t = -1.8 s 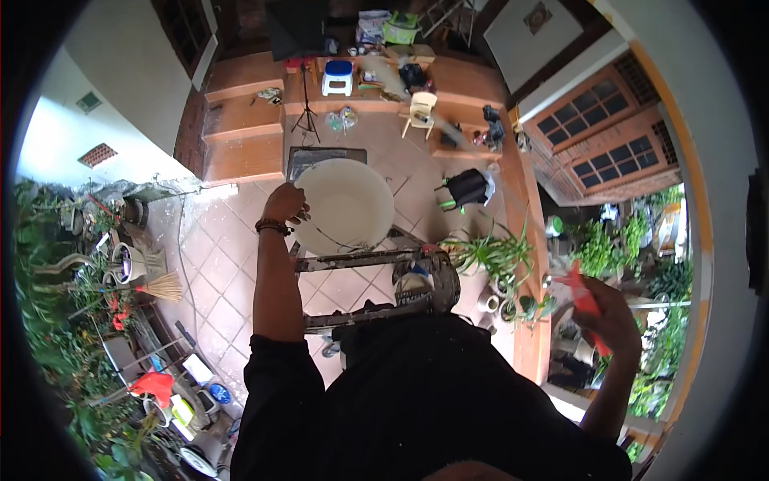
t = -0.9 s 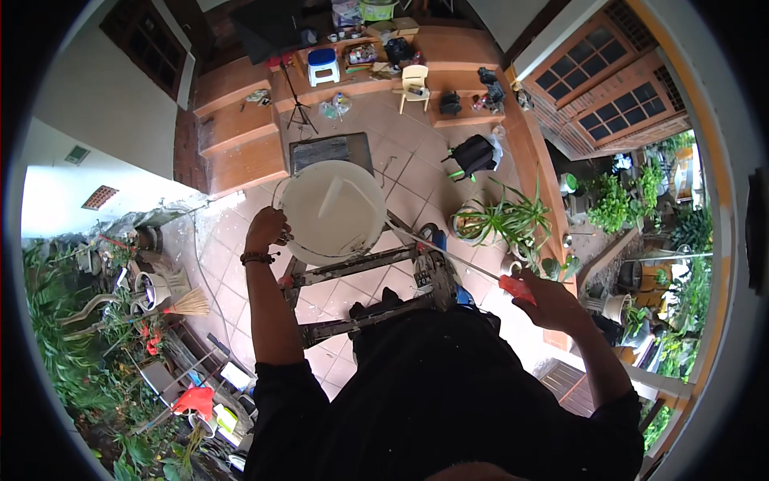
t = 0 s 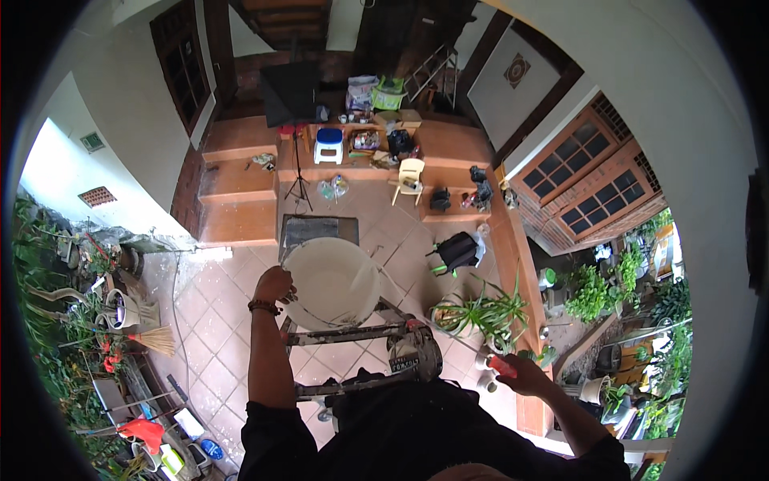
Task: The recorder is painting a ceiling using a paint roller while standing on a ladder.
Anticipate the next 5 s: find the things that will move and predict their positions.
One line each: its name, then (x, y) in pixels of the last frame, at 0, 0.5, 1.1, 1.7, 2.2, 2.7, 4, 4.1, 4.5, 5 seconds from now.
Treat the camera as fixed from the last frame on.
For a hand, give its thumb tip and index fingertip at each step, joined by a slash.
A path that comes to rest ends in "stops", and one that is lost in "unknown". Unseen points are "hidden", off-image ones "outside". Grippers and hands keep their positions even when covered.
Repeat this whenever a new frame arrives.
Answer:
paint roller with orange handle: (433, 327) (472, 175) (502, 91) (522, 71) (517, 43) (526, 89) (513, 51) (520, 63) (552, 104) (534, 37)
left hand: (290, 275)/(294, 285) (288, 275)/(290, 284) (295, 274)/(300, 283) (300, 276)/(303, 286) (302, 272)/(306, 285) (298, 276)/(300, 287) (302, 276)/(305, 288) stops
right hand: (497, 380)/(501, 362) (500, 293)/(500, 287) (496, 151)/(497, 149) (520, 118)/(523, 119) (514, 78)/(517, 85) (521, 145)/(525, 151) (519, 93)/(523, 102) (533, 120)/(536, 129) (562, 179)/(562, 176) (538, 76)/(542, 86)

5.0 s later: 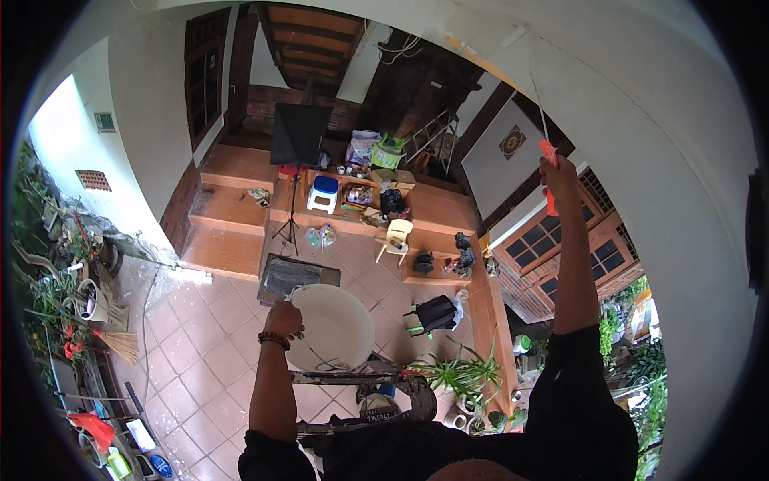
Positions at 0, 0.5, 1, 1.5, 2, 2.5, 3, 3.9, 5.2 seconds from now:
paint roller with orange handle: (544, 124) (573, 197) (574, 176) (567, 161) (608, 248) (573, 156) (575, 178) (540, 299) (409, 356)
left hand: (301, 318)/(301, 328) (301, 313)/(304, 324) (298, 311)/(301, 322) (302, 313)/(303, 324) (297, 311)/(299, 322) (303, 312)/(304, 323) (301, 310)/(305, 322) (287, 313)/(286, 320) (280, 317)/(280, 325)
right hand: (543, 159)/(545, 168) (573, 266)/(571, 269) (574, 237)/(572, 240) (568, 220)/(568, 228) (606, 341)/(604, 338) (586, 209)/(586, 214) (578, 205)/(577, 214) (550, 354)/(539, 348) (476, 411)/(472, 401)

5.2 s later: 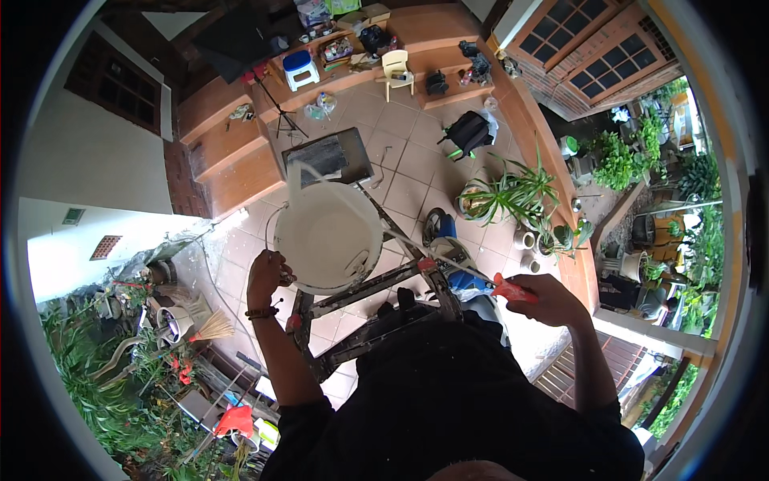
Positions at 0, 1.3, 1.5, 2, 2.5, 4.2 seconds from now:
paint roller with orange handle: (418, 248) (422, 262) (418, 261) (418, 253) (428, 252) (438, 234)
left hand: (277, 254)/(283, 260) (285, 247)/(290, 252) (287, 246)/(291, 250) stops
right hand: (512, 307)/(508, 288) (502, 300)/(504, 287) (504, 293)/(507, 278) (509, 294)/(516, 273) (520, 282)/(527, 260) (526, 265)/(528, 251)

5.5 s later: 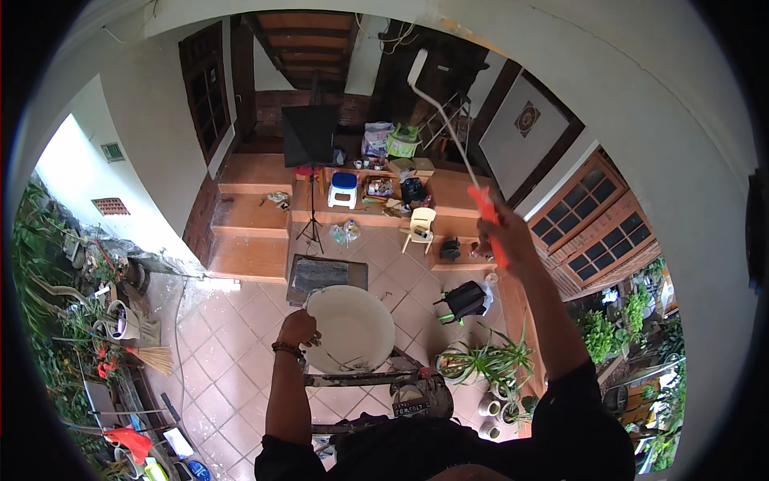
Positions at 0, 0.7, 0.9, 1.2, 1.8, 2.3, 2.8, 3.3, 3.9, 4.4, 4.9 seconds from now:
paint roller with orange handle: (464, 156) (479, 44) (487, 40) (489, 41) (521, 71) (490, 25) (533, 68) (501, 27) (523, 48) (592, 132) (586, 105)
right hand: (483, 219)/(482, 213) (483, 51)/(479, 50) (491, 43)/(488, 42) (495, 45)/(491, 43) (543, 93)/(531, 87) (497, 26)/(493, 28) (561, 93)/(549, 86) (513, 29)/(510, 31) (540, 60)/(533, 58) (633, 202)/(610, 174) (626, 156)/(601, 138)

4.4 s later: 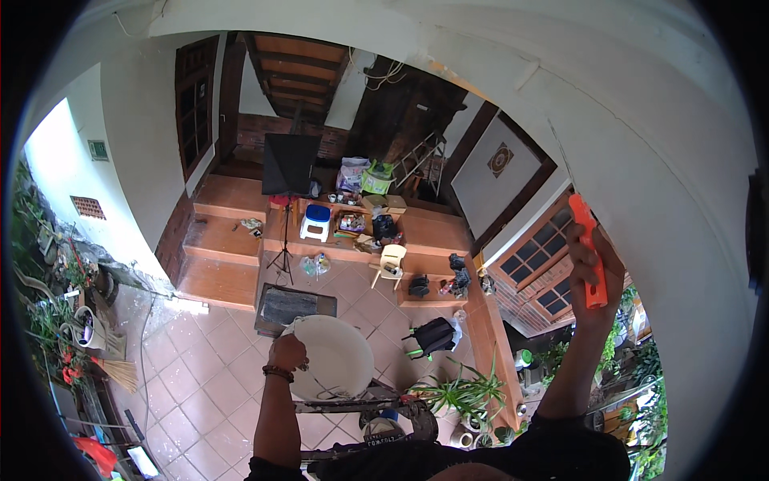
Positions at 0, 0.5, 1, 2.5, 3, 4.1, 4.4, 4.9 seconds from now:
paint roller with orange handle: (570, 176) (565, 152) (539, 117) (507, 128) (464, 90) (462, 103) (507, 161) (520, 126)
left hand: (300, 347)/(298, 358) (298, 341)/(299, 351) (305, 344)/(301, 349) (302, 350)/(302, 360) (300, 355)/(298, 365) (305, 366)/(297, 363) (308, 362)/(299, 360) (303, 343)/(306, 353)
right hand: (604, 234)/(583, 211) (598, 195)/(577, 181) (566, 139)/(551, 132) (524, 143)/(513, 139) (471, 91)/(467, 92) (468, 111)/(465, 110) (527, 199)/(517, 192) (542, 148)/(528, 143)

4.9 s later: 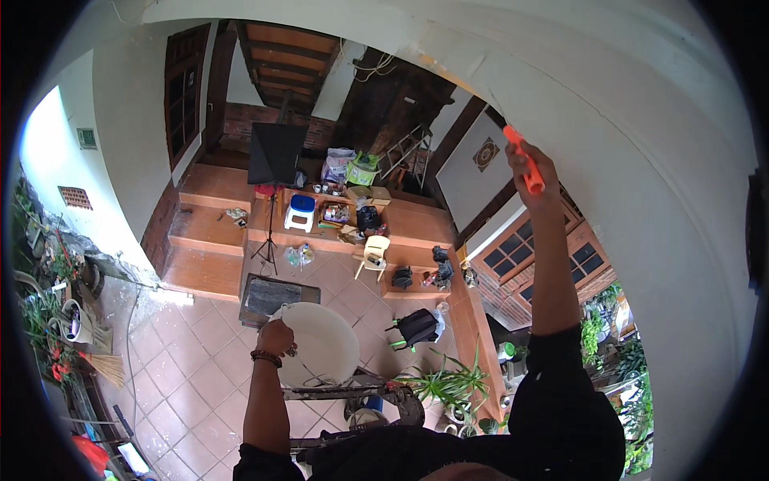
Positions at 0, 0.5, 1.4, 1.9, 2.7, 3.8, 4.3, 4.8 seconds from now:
paint roller with orange handle: (505, 121) (567, 197) (606, 213) (650, 298) (645, 306) (604, 267) (594, 278) (580, 259)
right hand: (526, 143)/(512, 138) (605, 263)/(586, 246) (643, 274)/(619, 255) (663, 414)/(649, 388) (659, 423)/(643, 398) (634, 344)/(611, 321) (621, 369)/(602, 351) (608, 340)/(589, 325)

